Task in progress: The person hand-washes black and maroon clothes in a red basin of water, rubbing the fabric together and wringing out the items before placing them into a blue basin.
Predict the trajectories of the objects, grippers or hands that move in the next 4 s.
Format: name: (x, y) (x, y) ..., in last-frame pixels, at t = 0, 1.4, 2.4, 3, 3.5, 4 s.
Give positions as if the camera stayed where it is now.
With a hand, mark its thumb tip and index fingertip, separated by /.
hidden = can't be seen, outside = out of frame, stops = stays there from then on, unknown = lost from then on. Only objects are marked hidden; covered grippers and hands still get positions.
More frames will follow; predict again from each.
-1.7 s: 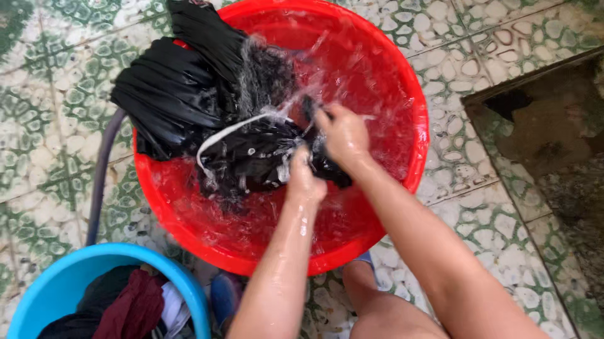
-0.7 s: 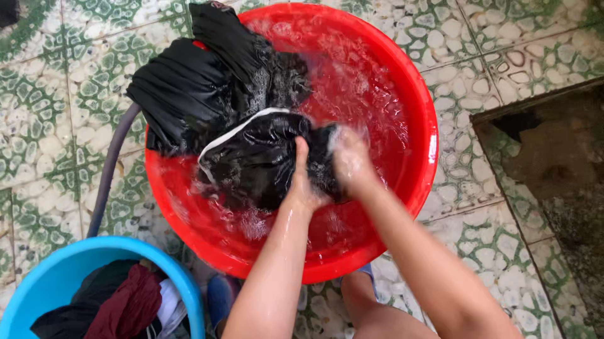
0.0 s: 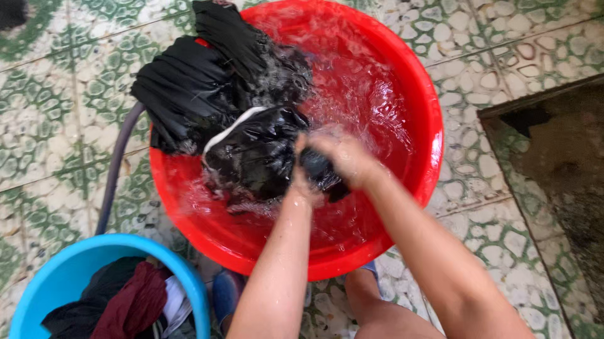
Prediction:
black garment with white drawstring: (269, 155) (289, 160) (309, 167) (288, 169) (270, 141) (268, 146)
left hand: (300, 141)/(326, 141) (367, 198)/(371, 192) (305, 147)/(310, 140) (282, 174)/(267, 140) (302, 150)/(299, 186) (288, 141)/(310, 149)
right hand: (312, 142)/(306, 141) (308, 147)/(314, 94) (304, 128)/(325, 122) (339, 108)/(331, 96) (325, 161)/(335, 118) (298, 151)/(295, 139)

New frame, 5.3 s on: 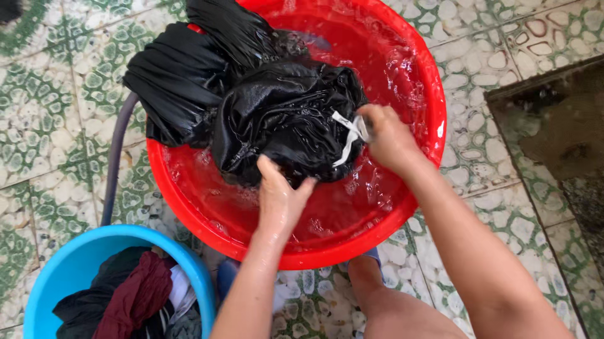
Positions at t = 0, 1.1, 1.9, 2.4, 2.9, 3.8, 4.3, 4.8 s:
black garment with white drawstring: (288, 121) (273, 150) (292, 158) (261, 103) (342, 82) (307, 183) (275, 169) (275, 191)
left hand: (310, 180)/(277, 157) (305, 155)/(297, 140) outside/(284, 33) (332, 198)/(302, 115) (299, 105)/outside (306, 180)/(288, 77) (277, 248)/(181, 73) (332, 239)/(321, 131)
right hand: (366, 133)/(362, 109) (335, 150)/(322, 112) (343, 139)/(353, 6) unknown

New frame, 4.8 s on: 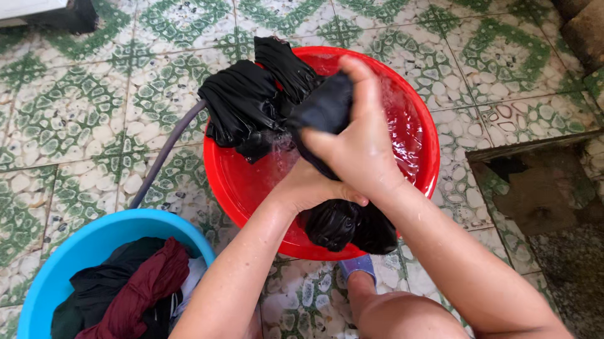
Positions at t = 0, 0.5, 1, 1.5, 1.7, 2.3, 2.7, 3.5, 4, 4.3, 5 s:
black garment with white drawstring: (335, 155) (336, 203) (353, 216) (343, 188) (292, 123) (308, 121) (299, 128) (285, 110) (286, 117) (289, 129) (293, 127)
left hand: (366, 197)/(359, 134) (334, 214)/(362, 184) (376, 181)/(381, 161) (359, 160)/(349, 143) (319, 120)/(313, 111) (324, 135)/(324, 114) (311, 122)/(314, 109) (302, 112)/(295, 95) (297, 114)/(316, 100) (243, 92)/(279, 89) (280, 115)/(285, 104)
right hand: (306, 126)/(344, 50) (382, 121)/(314, 72) (325, 134)/(332, 128) (307, 125)/(318, 109) (311, 174)/(333, 116) (337, 170)/(334, 135) (335, 189)/(319, 145) (307, 167)/(324, 108) (320, 187)/(321, 123) (329, 181)/(324, 105) (379, 133)/(320, 127)

